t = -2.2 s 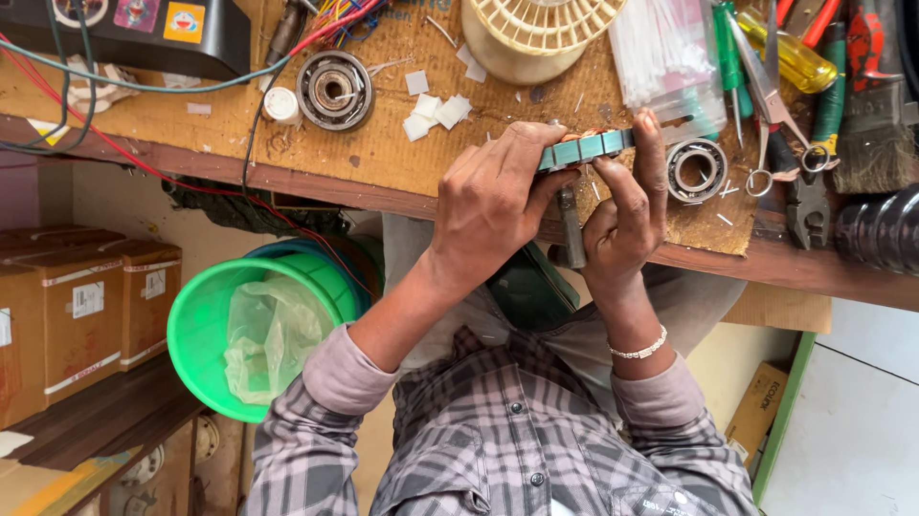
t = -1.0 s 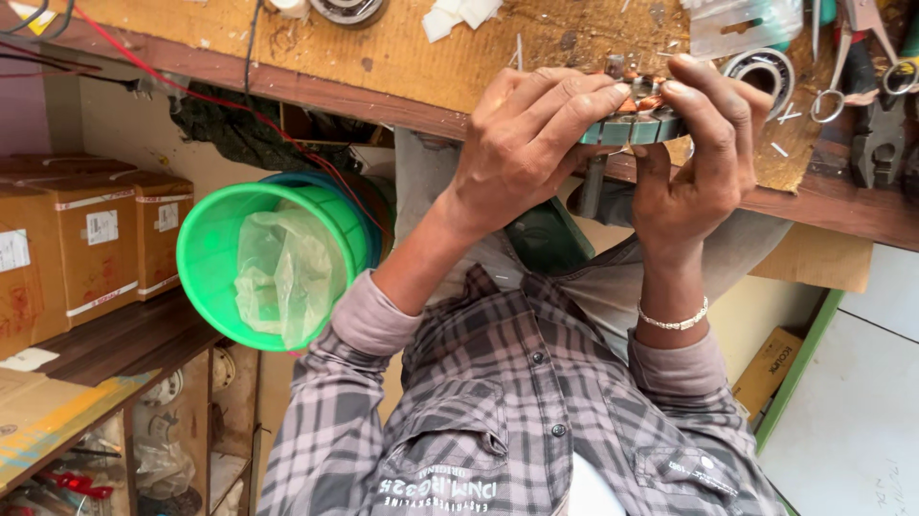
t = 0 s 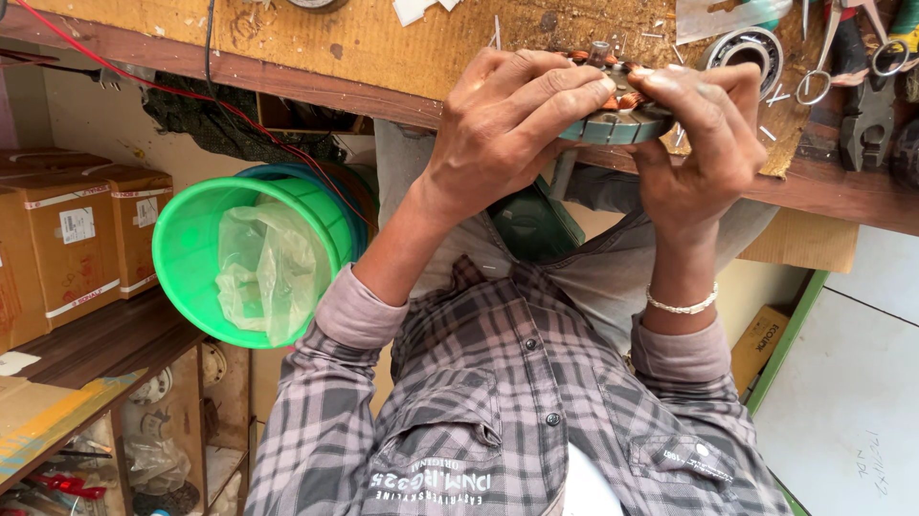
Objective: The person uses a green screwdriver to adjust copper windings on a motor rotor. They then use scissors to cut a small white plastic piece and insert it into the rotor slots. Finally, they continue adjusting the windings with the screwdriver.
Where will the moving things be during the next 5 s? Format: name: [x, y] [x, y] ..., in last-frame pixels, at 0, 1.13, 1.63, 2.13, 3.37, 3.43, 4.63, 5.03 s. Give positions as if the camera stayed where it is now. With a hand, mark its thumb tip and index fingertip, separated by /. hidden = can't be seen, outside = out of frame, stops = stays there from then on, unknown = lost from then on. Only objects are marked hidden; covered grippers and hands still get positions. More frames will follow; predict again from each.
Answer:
motor rotor with copper windings: [609, 112] [583, 85] [613, 42] [607, 47] [619, 68] [621, 65] [626, 46] [600, 82]
green-handled screwdriver: [807, 11] [807, 11] [807, 11] hidden [738, 165] [732, 170] [721, 174] [839, 180]
steel scissors: [850, 26] [850, 26] outside hidden [857, 20] stops
left hand: [575, 126]/[605, 82] [576, 105]/[553, 63] [597, 71]/[578, 21] [588, 97]/[595, 36] [588, 97]/[637, 33] [590, 93]/[640, 29] [591, 95]/[623, 27] [582, 125]/[595, 59]
right hand: [615, 120]/[647, 72] [601, 108]/[641, 55] outside outside [694, 162]/[734, 126] [689, 173]/[713, 129] [675, 143]/[692, 128] [804, 183]/[872, 150]

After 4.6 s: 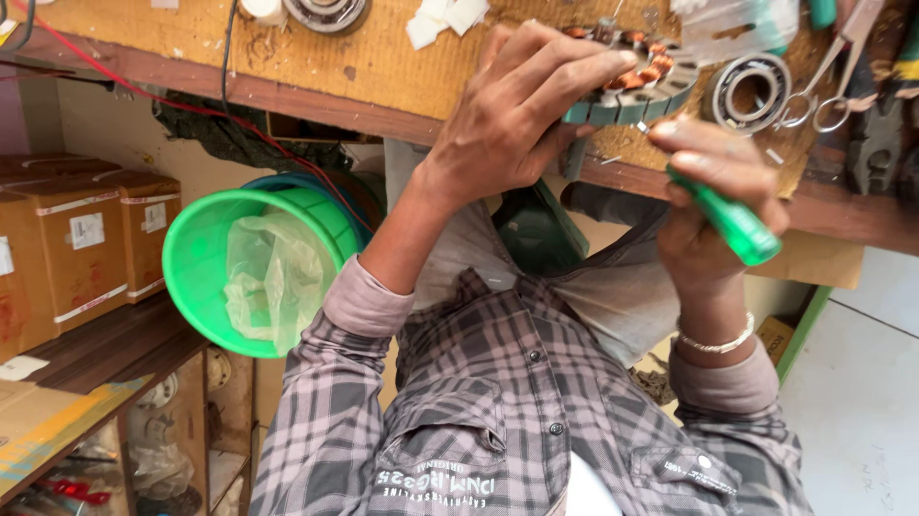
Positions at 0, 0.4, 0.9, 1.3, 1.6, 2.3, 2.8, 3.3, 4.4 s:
motor rotor with copper windings: [620, 77] [595, 111] [599, 103] [607, 118] [611, 128] [574, 135] [582, 136] [587, 134] [584, 36]
green-handled screwdriver: [714, 205] [833, 204] [783, 178] [786, 146] [763, 206] [778, 182] [737, 194] [723, 206] [771, 55]
left hand: [586, 122]/[617, 61] [578, 151]/[591, 91] [583, 158]/[607, 94] [581, 159]/[643, 117] [576, 168]/[637, 127] [553, 189]/[574, 140] [553, 191]/[583, 145] [549, 177]/[583, 145] [565, 64]/outside
right hand: [669, 175]/[685, 160] [794, 219]/[859, 186] [726, 169]/[777, 172] [729, 140]/[778, 122] [719, 174]/[765, 173] [744, 185]/[778, 162] [698, 178]/[746, 159] [675, 171]/[718, 152] [734, 62]/[765, 25]

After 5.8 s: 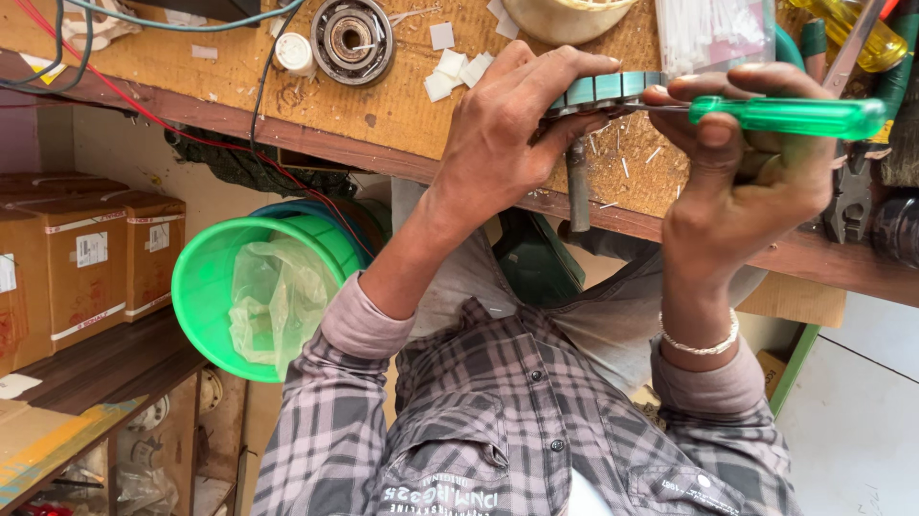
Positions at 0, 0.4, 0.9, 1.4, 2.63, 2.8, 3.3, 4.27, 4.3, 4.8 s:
motor rotor with copper windings: [592, 95] [584, 94] [582, 100] [576, 103] [567, 95] [574, 98] [564, 107] [568, 91] [566, 91] [577, 95]
green-handled screwdriver: [761, 115] [777, 129] [796, 132] [728, 118] [703, 142] [781, 115] [717, 134] [762, 119] [753, 119] [711, 139]
left hand: [594, 118]/[608, 62] [585, 114]/[592, 60] [572, 126]/[582, 70] [569, 133]/[596, 71] [558, 113]/[563, 64] [553, 119]/[555, 74] [552, 133]/[552, 78] [559, 110]/[569, 64] [558, 110]/[568, 64] [578, 120]/[595, 59]
right hand: [714, 117]/[740, 80] [750, 135]/[761, 104] [763, 134]/[780, 100] [690, 117]/[714, 75] [667, 134]/[677, 107] [750, 121]/[741, 87] [681, 127]/[694, 97] [734, 124]/[730, 88] [730, 121]/[725, 85] [672, 132]/[683, 103]

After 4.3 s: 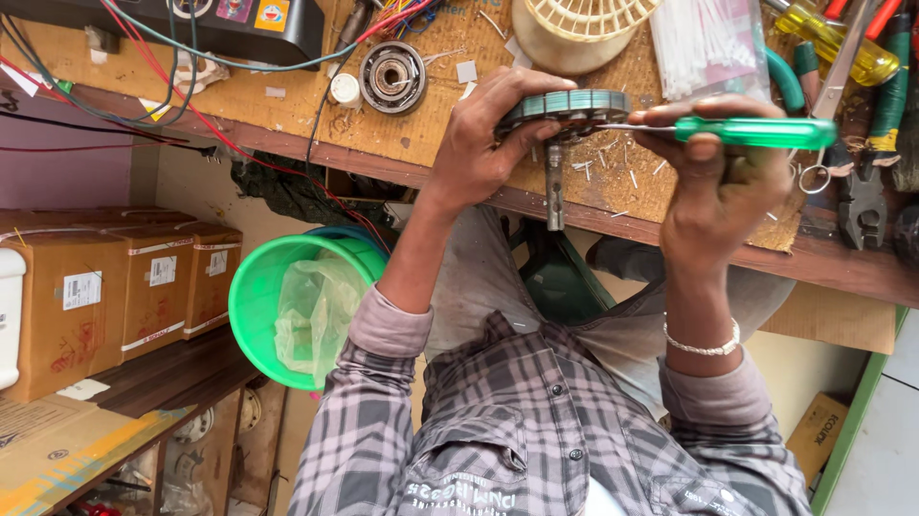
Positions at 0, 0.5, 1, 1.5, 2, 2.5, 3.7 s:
motor rotor with copper windings: [560, 112] [568, 115] [559, 109] [555, 125] [560, 129] [558, 129] [552, 136]
green-handled screwdriver: [729, 132] [692, 152] [664, 170] [719, 141] [701, 156] [662, 149] [701, 167]
left hand: [554, 129]/[560, 88] [571, 138]/[581, 82] [557, 128]/[562, 81] [540, 150]/[533, 109] [543, 158]/[539, 117] [556, 147]/[580, 94] [545, 149]/[551, 115]
right hand: [705, 135]/[705, 101] [653, 147]/[666, 119] [649, 151]/[652, 132] [694, 142]/[693, 114] [670, 148]/[676, 131] [622, 139]/[639, 112] [673, 172]/[685, 131]

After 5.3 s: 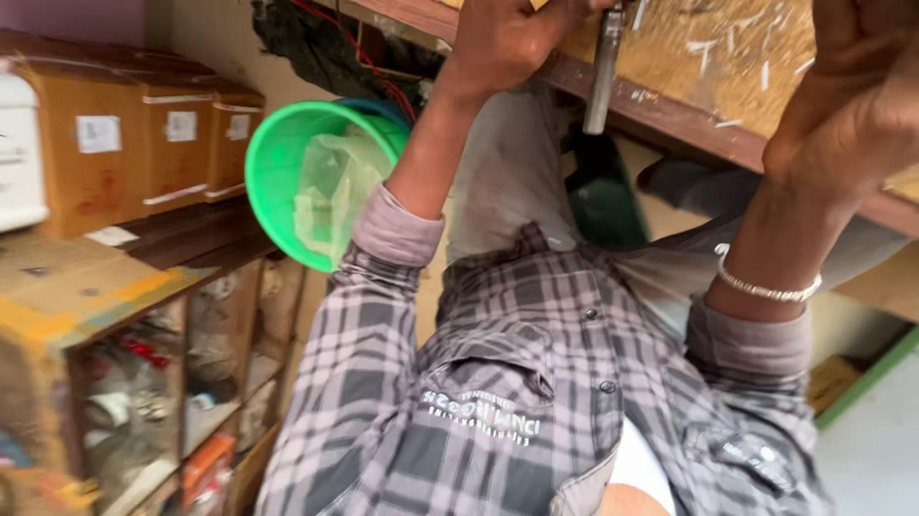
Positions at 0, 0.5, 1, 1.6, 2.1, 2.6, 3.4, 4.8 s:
motor rotor with copper windings: hidden [610, 2] outside [631, 6] [646, 21] [660, 34] [630, 41] [641, 31]
green-handled screwdriver: hidden [862, 32] [812, 11] [806, 35] [787, 98] [790, 93] [795, 85] [814, 130]
right hand: [916, 42]/[910, 2] [823, 38]/outside [748, 7]/outside [767, 47]/[780, 5] [747, 74]/[764, 40] [860, 107]/[839, 70] [741, 75]/[768, 39] [784, 119]/[807, 75]

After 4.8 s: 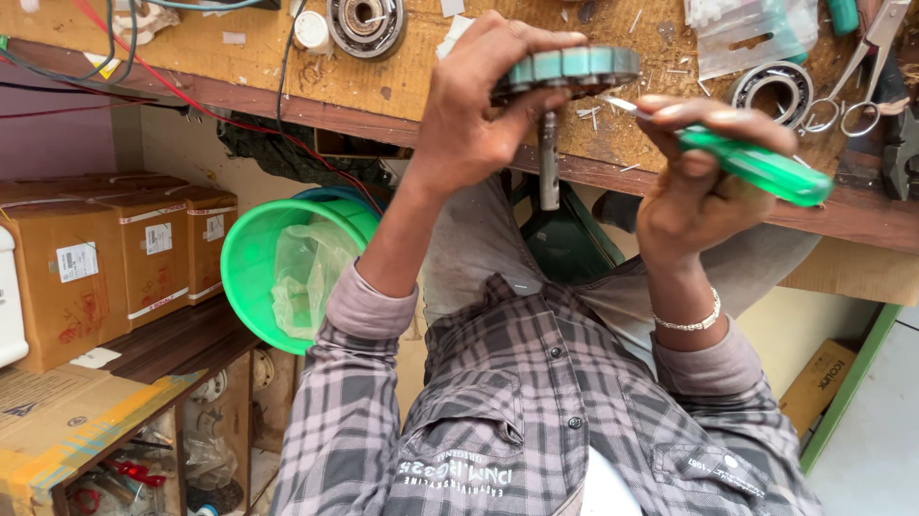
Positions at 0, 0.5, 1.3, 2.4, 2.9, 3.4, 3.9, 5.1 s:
motor rotor with copper windings: [563, 75] [544, 75] [539, 70] [529, 68] [519, 62] [495, 41] [520, 106] [732, 181]
green-handled screwdriver: [732, 155] [709, 116] [692, 124] [647, 137] [771, 77] [814, 53] [864, 25] hidden
left hand: [561, 97]/[571, 41] [542, 99]/[547, 43] [536, 88]/[536, 34] [528, 96]/[528, 40] [517, 83]/[505, 29] [484, 53]/[459, 16] [488, 85]/[478, 51] outside
right hand: [703, 146]/[720, 102] [671, 126]/[685, 79] [651, 114]/[658, 81] [605, 116]/[616, 82] [715, 73]/[714, 43] [796, 72]/[787, 45] [643, 176]/[655, 157] [743, 195]/[720, 166]

